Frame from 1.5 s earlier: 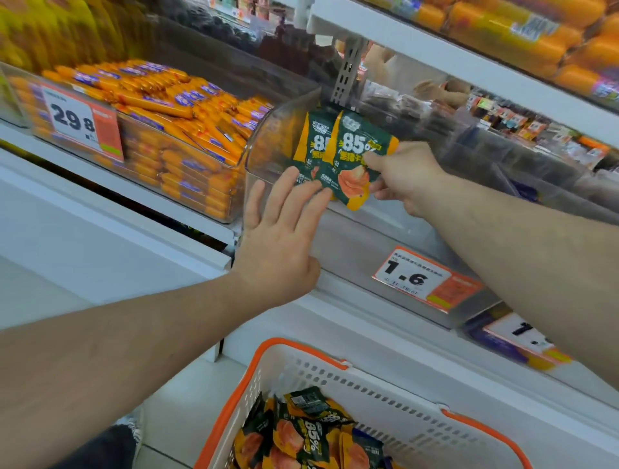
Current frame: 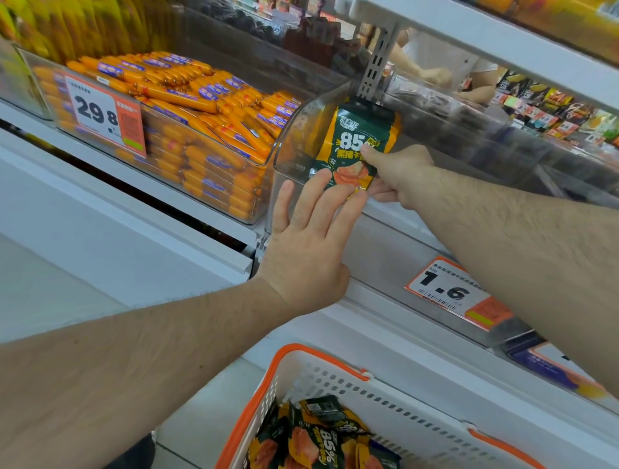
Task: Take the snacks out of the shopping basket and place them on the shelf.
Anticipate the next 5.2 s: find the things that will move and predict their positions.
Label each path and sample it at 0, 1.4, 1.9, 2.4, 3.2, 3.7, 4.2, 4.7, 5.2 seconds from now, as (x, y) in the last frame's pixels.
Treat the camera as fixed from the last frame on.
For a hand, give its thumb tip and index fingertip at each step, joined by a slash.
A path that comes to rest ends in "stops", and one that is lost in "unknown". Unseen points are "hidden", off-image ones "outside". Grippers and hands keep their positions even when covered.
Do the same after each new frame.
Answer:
green and yellow snack packet: hidden outside outside outside (377, 452) (429, 245) (345, 197) (336, 194) (355, 145)
left hand: (331, 254)/(350, 192) (366, 412)/(377, 375) (324, 452)/(336, 432) (324, 450)/(333, 427) (341, 387)/(352, 359) (342, 240)/(344, 211) (326, 264)/(334, 191) stops
right hand: (360, 144)/(375, 169) (388, 333)/(392, 349) outside outside (370, 395)/(365, 375) (416, 206)/(412, 205) (354, 193)/(349, 190) (329, 204)/(340, 198) (349, 144)/(361, 132)

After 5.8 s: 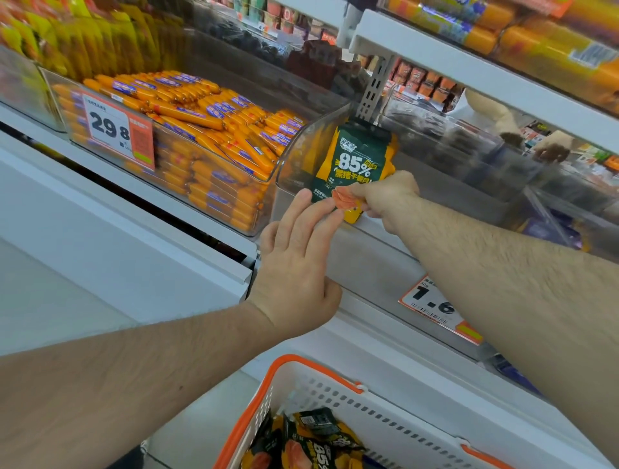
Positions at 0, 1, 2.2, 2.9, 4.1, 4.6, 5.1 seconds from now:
green and yellow snack packet: (352, 174) (342, 243) (342, 243) (342, 243) hidden hidden hidden
green and yellow snack packet: hidden hidden outside (366, 399) (322, 235) stops
left hand: (323, 275)/(334, 208) (350, 333)/(376, 273) (322, 440)/(326, 402) (340, 372)/(348, 351) (351, 326)/(359, 310) (329, 411)/(339, 402) (328, 435)/(339, 427)
right hand: (340, 182)/(366, 187) (389, 193)/(390, 193) outside (376, 376)/(366, 363) (385, 201)/(380, 202) (354, 401)/(348, 407) outside

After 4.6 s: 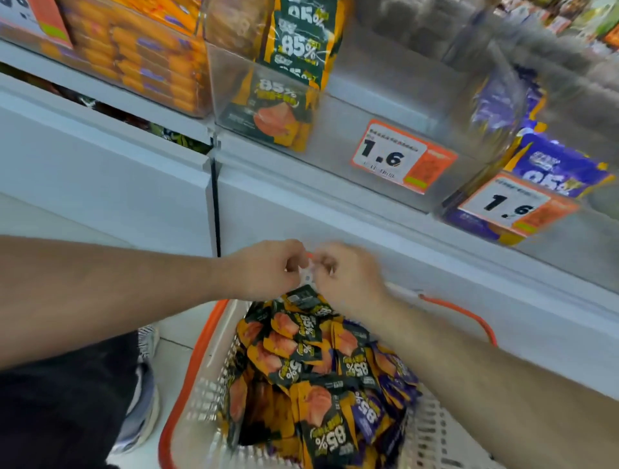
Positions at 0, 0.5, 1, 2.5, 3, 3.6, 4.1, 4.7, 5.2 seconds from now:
green and yellow snack packet: (325, 422) (327, 423) (321, 318) (300, 58) (278, 107) stops
green and yellow snack packet: (350, 352) (350, 352) (350, 352) (350, 352) (350, 352) (350, 352) (350, 343) (316, 294) (310, 221)
left hand: (298, 272)/(306, 265) (300, 291)/(310, 286) (288, 293)/(297, 283) (296, 187)/(303, 196) (312, 226)/(312, 233) (321, 301)/(329, 301) (313, 304)/(320, 306) (313, 306)/(320, 284) (318, 217)/(320, 220)
right hand: (319, 262)/(315, 267) (338, 391)/(338, 383) (348, 323)/(336, 316) (315, 69)/(314, 70) (326, 51)/(331, 70) (352, 343)/(363, 355) (334, 354)/(340, 362) (329, 292)/(311, 291) (329, 212)/(324, 217)

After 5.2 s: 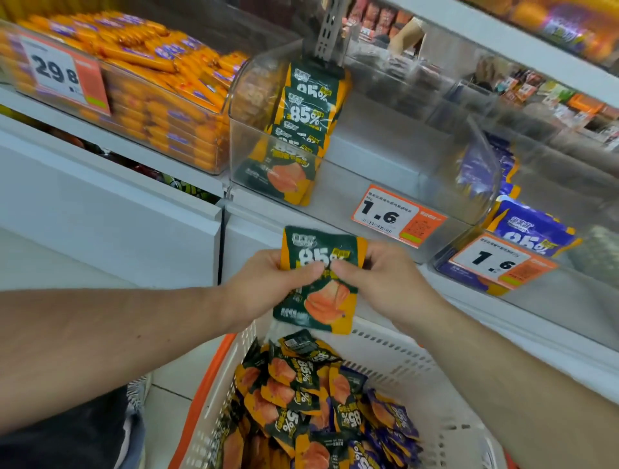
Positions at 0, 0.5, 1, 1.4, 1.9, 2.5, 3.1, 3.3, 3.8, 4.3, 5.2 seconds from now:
green and yellow snack packet: (320, 279) (353, 96) (284, 159) (283, 161) (283, 161) (283, 161) (283, 161) (283, 161) (283, 161) hidden hidden
green and yellow snack packet: (323, 455) (323, 455) (323, 455) (323, 455) (323, 455) (321, 379) (308, 320) (302, 303) (347, 88) (283, 157) (283, 157)
left hand: (323, 270)/(324, 270) (325, 235)/(316, 203) (333, 267)/(321, 233) (331, 339)/(329, 311) (308, 369)/(310, 355) (301, 362)/(290, 331) (301, 302)/(300, 287) (303, 250)/(298, 259) (288, 231)/(298, 251) (307, 271)/(313, 279) (298, 345)/(306, 344)
right hand: (332, 263)/(328, 268) (369, 89)/(371, 101) (317, 148)/(325, 148) (335, 224)/(325, 224) (327, 429)/(329, 431) (337, 371)/(338, 364) (312, 321)/(315, 304) (317, 309)/(313, 287) (355, 107)/(360, 107) (326, 153)/(332, 155) (331, 427)/(348, 431)

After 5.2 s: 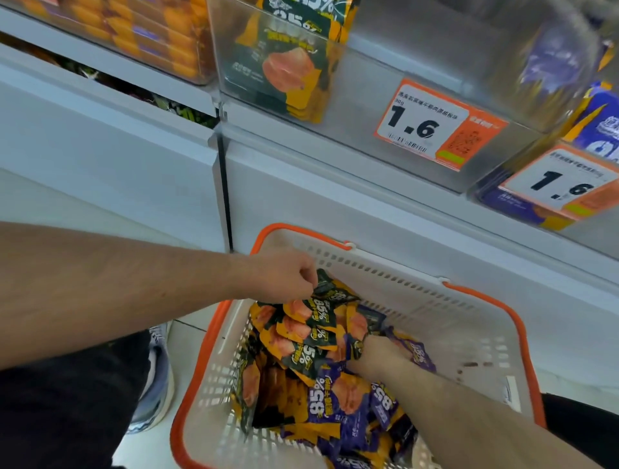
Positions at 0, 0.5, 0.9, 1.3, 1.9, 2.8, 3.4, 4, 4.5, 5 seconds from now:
green and yellow snack packet: (356, 335) (337, 306) (331, 275) (364, 183) outside (278, 33) stops
green and yellow snack packet: (309, 312) (309, 312) (309, 312) (309, 312) (309, 312) (309, 312) (307, 311) (327, 281) (352, 258) (382, 122)
left hand: (311, 285)/(321, 285) (327, 331)/(343, 278) (324, 257)/(317, 256) (342, 228)/(339, 219) (362, 188)/(346, 176) (338, 236)/(336, 224) (306, 259)/(315, 257) (306, 266)/(315, 232) (317, 274)/(328, 269) (323, 259)/(324, 221)
right hand: (347, 361)/(365, 366) (361, 296)/(355, 302) (388, 252)/(395, 274) (388, 189)/(383, 201) (445, 6)/(433, 29) outside/(356, 5) (320, 321)/(332, 324) (356, 275)/(345, 278) (373, 247)/(361, 239) (393, 117)/(388, 124)

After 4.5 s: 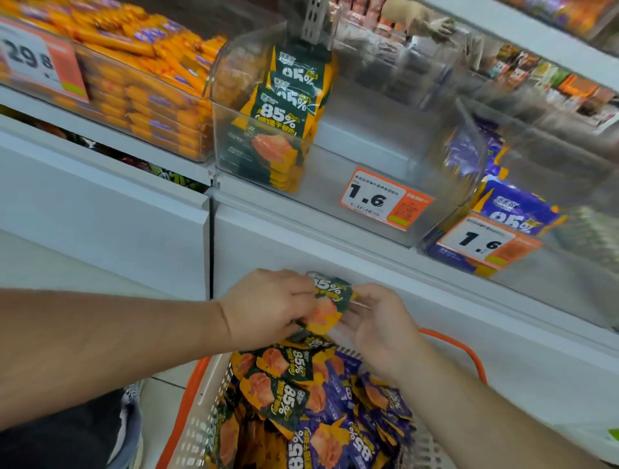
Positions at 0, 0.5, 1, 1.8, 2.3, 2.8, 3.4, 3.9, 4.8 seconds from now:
green and yellow snack packet: (325, 303) (341, 202) (303, 86) (271, 131) (271, 131) (271, 131) (271, 131) (271, 131) hidden
green and yellow snack packet: (298, 331) (298, 331) (298, 331) (298, 331) (295, 334) (299, 321) (322, 287) (346, 126) (284, 125)
left hand: (296, 319)/(305, 313) (300, 305)/(301, 272) (298, 288)/(301, 270) (292, 293)/(294, 284) (277, 304)/(284, 301) (293, 316)/(298, 291) (293, 294)/(308, 291) (308, 272)/(305, 237) (298, 90)/(314, 58)
right hand: (343, 293)/(333, 287) (351, 195)/(347, 201) (317, 72)/(340, 77) (306, 192)/(313, 207) (300, 346)/(299, 325) (312, 323)/(303, 322) (321, 287)/(312, 293) (364, 152)/(358, 144) (280, 134)/(293, 149)

